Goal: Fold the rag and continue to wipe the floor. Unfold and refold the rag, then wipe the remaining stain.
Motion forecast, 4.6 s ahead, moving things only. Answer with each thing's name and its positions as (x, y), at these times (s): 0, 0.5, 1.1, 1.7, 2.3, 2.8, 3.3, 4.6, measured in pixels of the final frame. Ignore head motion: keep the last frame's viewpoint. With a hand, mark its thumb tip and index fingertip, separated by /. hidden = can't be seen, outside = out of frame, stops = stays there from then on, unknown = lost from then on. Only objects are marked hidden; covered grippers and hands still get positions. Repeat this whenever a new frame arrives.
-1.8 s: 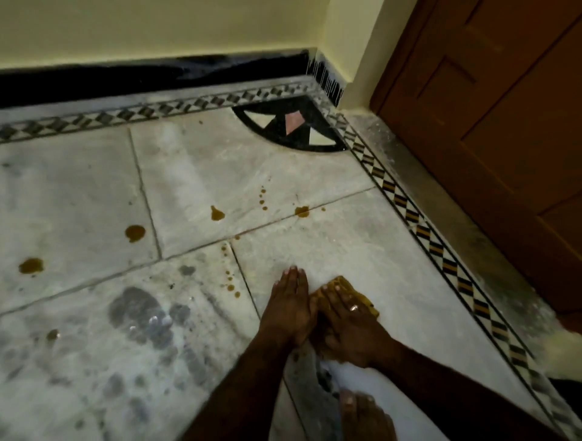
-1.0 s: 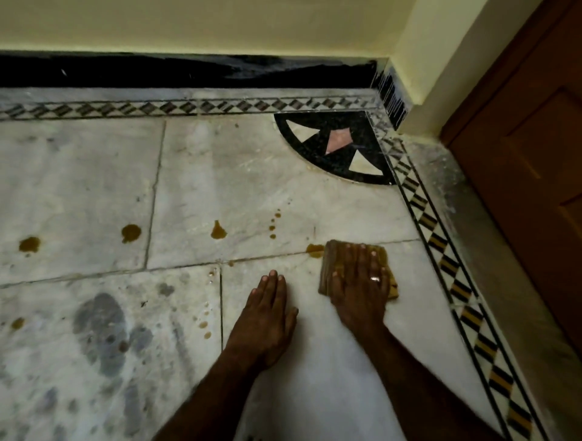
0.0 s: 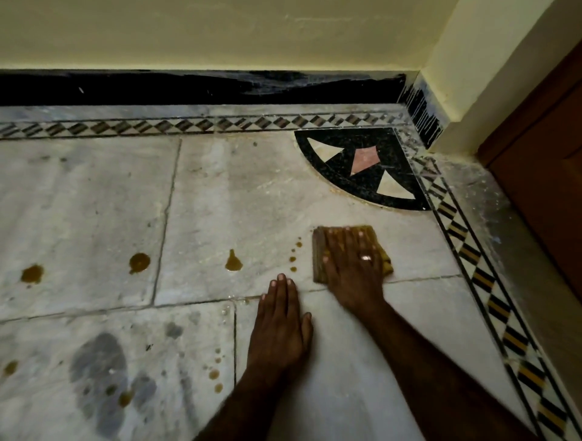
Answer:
yellow patterned rag: (349, 255) (325, 238) (295, 280) (240, 358) (234, 351) (185, 370) (130, 379) outside
left hand: (308, 313)/(289, 282) (289, 300)/(274, 279) (237, 355)/(224, 320) (198, 414)/(182, 380) outside/(127, 421) outside/(77, 420) outside outside
right hand: (329, 258)/(334, 233) (301, 247)/(305, 221) (273, 294)/(274, 265) (219, 396)/(208, 353) (217, 378)/(208, 337) (166, 398)/(158, 352) (120, 412)/(102, 374) outside

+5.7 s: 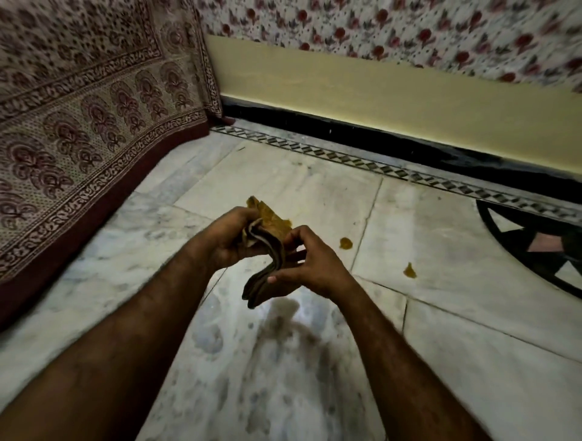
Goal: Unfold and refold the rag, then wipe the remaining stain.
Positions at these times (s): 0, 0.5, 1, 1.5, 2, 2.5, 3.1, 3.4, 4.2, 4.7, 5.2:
yellow patterned rag: (268, 250) (285, 219) (268, 252) (297, 263) (318, 278) (292, 270) (303, 272) (301, 262) (308, 251) (334, 267) (307, 266)
left hand: (258, 222)/(267, 227) (261, 190)/(270, 185) (237, 235)/(250, 231) (280, 239)/(268, 233) (296, 243)/(304, 253) (263, 229)/(273, 232) (261, 272)/(268, 247) (255, 249)/(259, 227) (255, 233)/(253, 239) (280, 308)/(323, 270) (288, 276)/(304, 239)
right hand: (268, 279)/(284, 246) (323, 268)/(321, 244) (302, 263)/(302, 236) (322, 228)/(311, 225) (333, 226)/(327, 228) (346, 273)/(347, 268) (344, 275)/(336, 262) (353, 259)/(364, 236) (366, 237)/(361, 240) (363, 224)/(366, 223) (331, 277)/(324, 256)

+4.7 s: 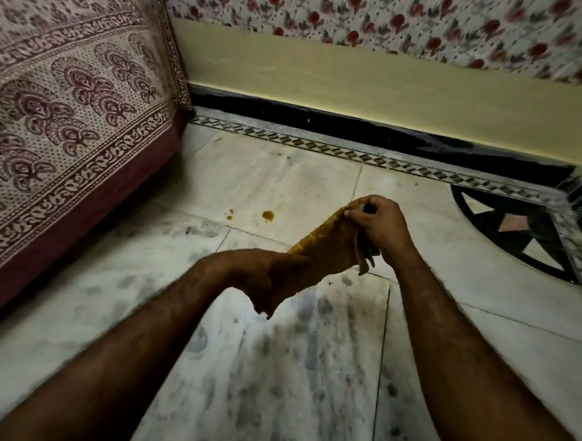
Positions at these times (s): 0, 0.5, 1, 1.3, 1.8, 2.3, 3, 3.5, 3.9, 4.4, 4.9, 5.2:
yellow patterned rag: (318, 255) (291, 255) (280, 258) (303, 260) (317, 267) (300, 272) (262, 284) (262, 260) (254, 234) (247, 211) (277, 206) (293, 229)
left hand: (265, 300)/(307, 259) (272, 266)/(286, 228) (273, 253)/(276, 222) (326, 286)/(330, 250) (298, 268)/(299, 259) (253, 276)/(231, 252) (222, 264)/(214, 244) (222, 238)/(213, 222) (219, 236)/(211, 221) (215, 243)/(210, 226) (217, 238)/(208, 225) (237, 234)/(230, 221)
right hand: (345, 210)/(348, 209) (315, 265)/(307, 245) (291, 256)/(288, 250) (329, 248)/(304, 250) (316, 257)/(310, 255) (277, 278)/(294, 255) (247, 301)/(248, 273) (250, 273)/(251, 248) (241, 244)/(244, 223) (232, 219)/(236, 202) (258, 212)/(264, 198) (279, 238)/(281, 219)

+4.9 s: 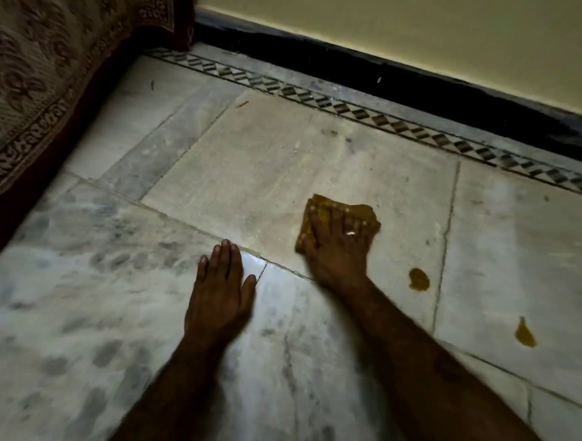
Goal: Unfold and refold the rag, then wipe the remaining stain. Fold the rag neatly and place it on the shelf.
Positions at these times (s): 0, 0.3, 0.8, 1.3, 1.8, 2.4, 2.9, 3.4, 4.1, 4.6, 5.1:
yellow patterned rag: (338, 227) (369, 276) (459, 289) (439, 250) (494, 282) (502, 315) outside outside (406, 392) (559, 387) (532, 383)
left hand: (248, 278)/(232, 250) (279, 278)/(266, 248) (378, 280)/(361, 244) (376, 277)/(363, 245) (377, 286)/(367, 249) (377, 285)/(364, 250) unknown
right hand: (309, 236)/(317, 211) (346, 289)/(349, 255) (427, 291)/(443, 262) (408, 253)/(418, 225) (463, 282)/(477, 257) (470, 319)/(486, 289) unknown

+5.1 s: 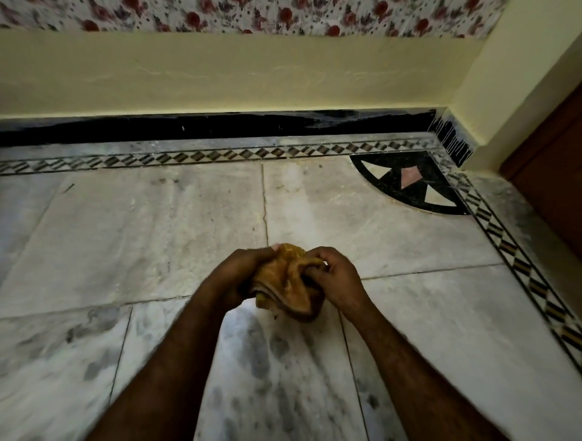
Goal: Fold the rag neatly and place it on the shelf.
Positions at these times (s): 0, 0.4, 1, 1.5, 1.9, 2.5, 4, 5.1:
yellow patterned rag: (287, 282) (298, 286) (306, 257) (309, 238) (337, 217) (356, 180) hidden hidden
left hand: (278, 243)/(281, 262) (273, 246)/(290, 266) (291, 257)/(274, 221) (287, 231)/(290, 206) (312, 181)/(310, 184) (361, 171)/(313, 137) unknown
right hand: (304, 266)/(302, 259) (306, 252)/(298, 256) (325, 245)/(325, 232) (331, 230)/(337, 223) (360, 171)/(353, 183) (382, 165)/(376, 166) unknown

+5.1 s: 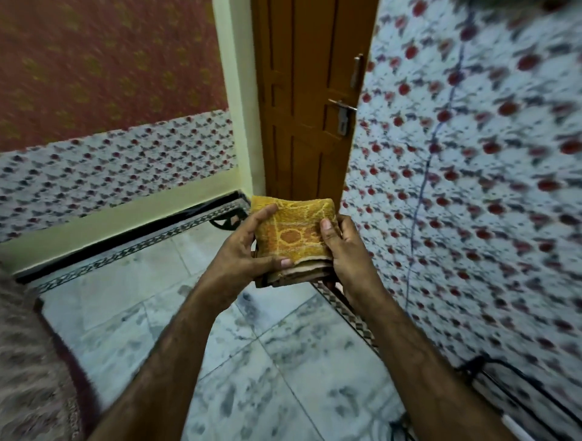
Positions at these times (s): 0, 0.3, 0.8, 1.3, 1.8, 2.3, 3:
yellow patterned rag: (293, 239) (398, 275) outside outside outside outside outside
left hand: (292, 262)/(279, 206) (400, 303)/(386, 237) outside outside outside outside outside
right hand: (323, 218)/(319, 218) (434, 259)/(424, 254) outside outside outside outside outside

